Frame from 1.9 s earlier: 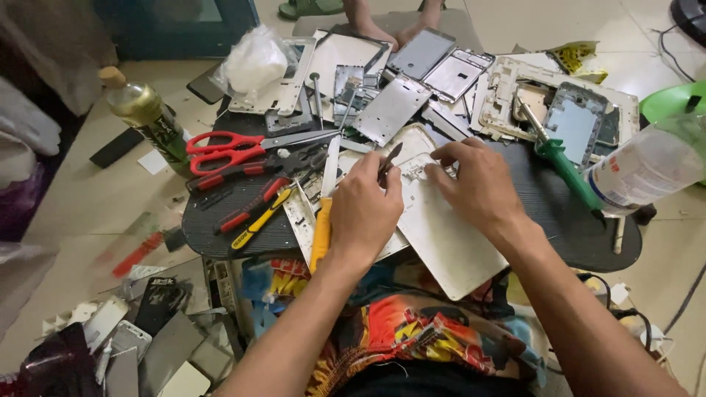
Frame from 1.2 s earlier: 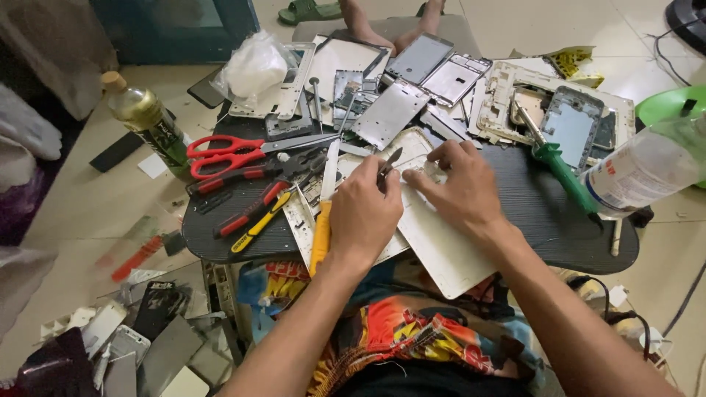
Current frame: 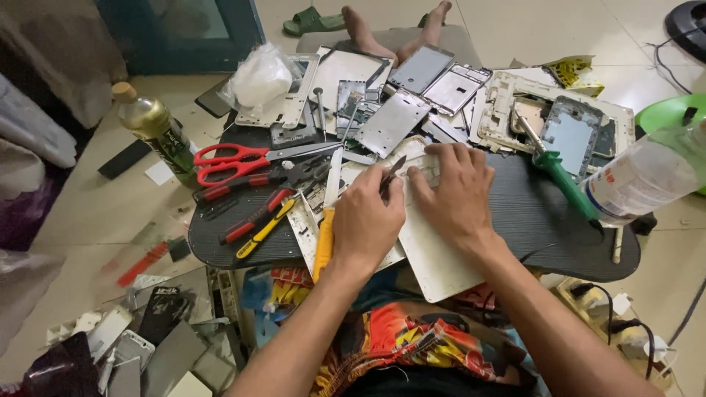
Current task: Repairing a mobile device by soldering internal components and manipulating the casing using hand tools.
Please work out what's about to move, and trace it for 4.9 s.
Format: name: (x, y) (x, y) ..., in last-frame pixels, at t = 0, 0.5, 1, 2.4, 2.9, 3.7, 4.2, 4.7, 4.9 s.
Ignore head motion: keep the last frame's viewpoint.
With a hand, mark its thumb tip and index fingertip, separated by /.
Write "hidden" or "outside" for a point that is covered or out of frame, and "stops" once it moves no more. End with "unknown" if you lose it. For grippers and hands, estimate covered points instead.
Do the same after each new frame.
left hand: (398, 180)/(394, 184) (398, 179)/(391, 175) (399, 179)/(392, 177) (398, 178)/(390, 173) (397, 178)/(394, 177) (395, 175)/(395, 175) (395, 174)/(393, 176) (397, 176)/(384, 161) (398, 176)/(385, 161)
right hand: (416, 167)/(428, 147) (427, 162)/(448, 139) (428, 162)/(450, 138) (430, 174)/(443, 142) (431, 170)/(442, 143) (427, 165)/(443, 144) stops

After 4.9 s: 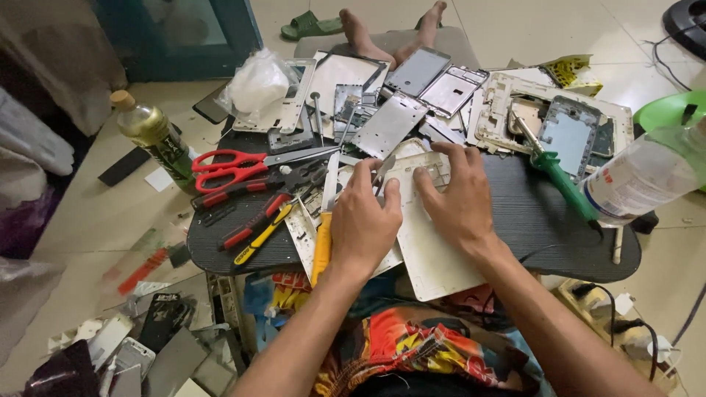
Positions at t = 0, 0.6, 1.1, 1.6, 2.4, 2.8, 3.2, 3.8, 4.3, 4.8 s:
white tablet back cover: (437, 226) (437, 227) (431, 209) (427, 185) (457, 165) (451, 168) stops
small dark metal blade tool: (384, 171) (383, 173) (359, 170) (350, 170) (385, 155) (383, 154) (381, 158) stops
left hand: (394, 180)/(381, 165) (393, 181)/(382, 171) (371, 175)/(367, 168) (361, 158)/(353, 158) (379, 167)/(379, 173) (370, 160)/(373, 161) (379, 157)/(391, 174) (382, 158)/(379, 173) (377, 158)/(385, 177) (374, 160)/(394, 177)
right hand: (420, 171)/(435, 144) (422, 173)/(441, 154) (499, 193)/(464, 171) (485, 215)/(472, 199) (508, 165)/(498, 172) (500, 171)/(497, 185) (492, 178)/(498, 193) (498, 170)/(502, 191) (496, 173)/(504, 191) (495, 171)/(496, 186)

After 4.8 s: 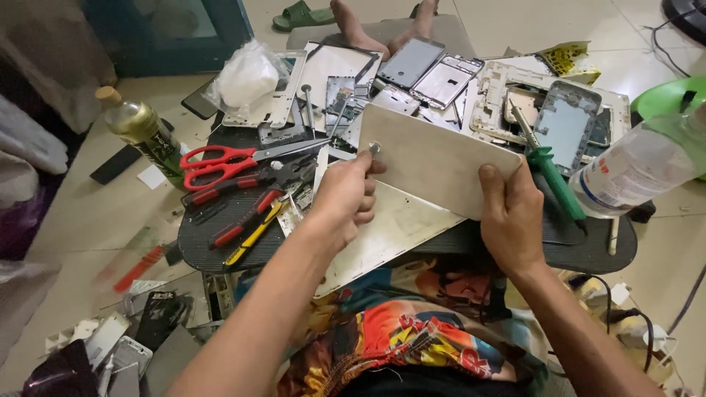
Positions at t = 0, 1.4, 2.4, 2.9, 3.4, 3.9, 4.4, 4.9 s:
small dark metal blade tool: (371, 156) (405, 180) (408, 181) (407, 182) (408, 181) (407, 182) (408, 181) (394, 173)
left hand: (363, 153)/(384, 170) (401, 181)/(391, 195) (405, 185)/(396, 196) (406, 185)/(396, 197) (408, 185)/(395, 200) (406, 183)/(396, 198) (406, 186)/(393, 199) (390, 174)/(388, 183)
right hand: (485, 161)/(488, 177) (464, 166)/(486, 168) (457, 168)/(478, 168) (460, 170)/(478, 171) (443, 183)/(482, 170) (441, 179)/(480, 168) (446, 175)/(488, 168) (446, 183)/(473, 186)

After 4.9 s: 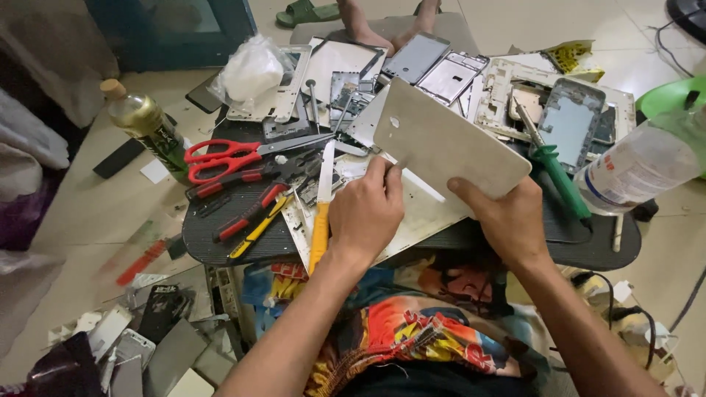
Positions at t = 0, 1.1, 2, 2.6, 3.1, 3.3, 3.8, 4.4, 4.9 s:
white tablet back cover: (448, 148) (443, 157) (444, 164) stops
small dark metal blade tool: (397, 169) (390, 156) (381, 152) (381, 157) (384, 153) stops
left hand: (393, 169)/(391, 179) (388, 164)/(388, 163) (375, 158)/(372, 163) (375, 148)/(386, 174) (380, 147)/(379, 172) (381, 142)/(380, 170) (379, 145)/(380, 169) (385, 147)/(388, 176) (384, 151)/(391, 179)
right hand: (449, 179)/(476, 182) (452, 186)/(463, 201) (446, 195)/(464, 207) (448, 199)/(468, 208) (449, 194)/(468, 205) (450, 195)/(467, 205) (451, 193)/(466, 198) (450, 193)/(464, 201) (450, 192)/(466, 204)

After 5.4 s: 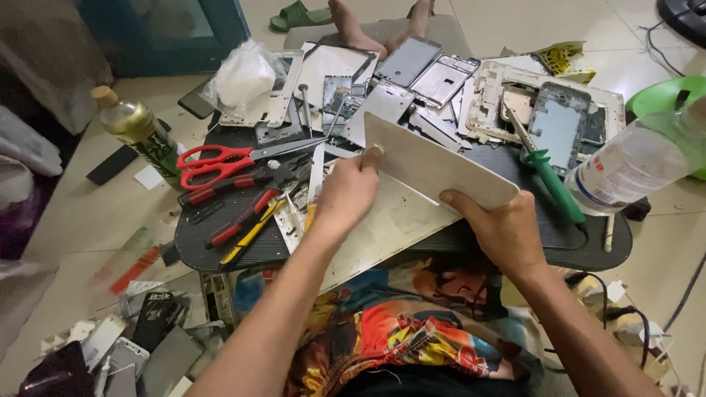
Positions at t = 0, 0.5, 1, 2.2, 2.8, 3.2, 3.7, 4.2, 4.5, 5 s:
left hand: (380, 152)/(383, 180) (371, 148)/(384, 180) (371, 148)/(369, 181) (369, 161)/(365, 180) (370, 164)/(369, 180) (364, 160)/(365, 173) (363, 153)/(365, 179) (364, 151)/(367, 181) (372, 154)/(368, 180) (366, 152)/(376, 177)
right hand: (442, 195)/(457, 198) (441, 196)/(458, 200) (440, 197)/(456, 202) (440, 198)/(458, 201) (439, 197)/(458, 202) (435, 206)/(456, 210) (431, 209)/(452, 212) (434, 205)/(456, 211) (436, 206)/(455, 208) (433, 200)/(456, 211)

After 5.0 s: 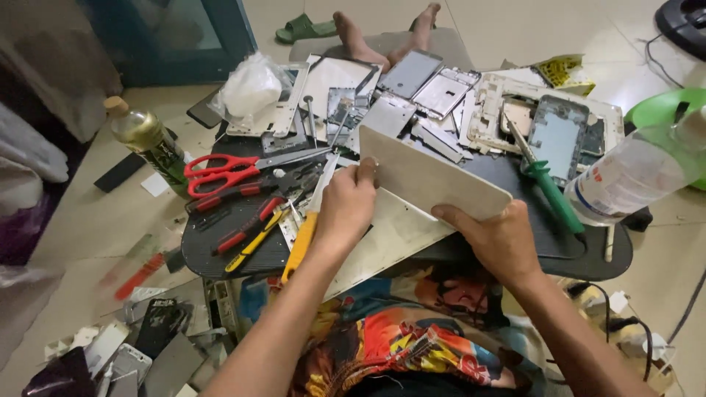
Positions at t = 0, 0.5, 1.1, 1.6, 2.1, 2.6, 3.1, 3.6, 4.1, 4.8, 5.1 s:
left hand: (370, 161)/(379, 185) (368, 167)/(378, 182) (366, 163)/(373, 188) (363, 159)/(363, 187) (363, 156)/(358, 187) (366, 157)/(360, 191) (371, 146)/(355, 188) (364, 158)/(358, 185) (372, 159)/(363, 188) (367, 168)/(374, 191) (370, 166)/(386, 181)

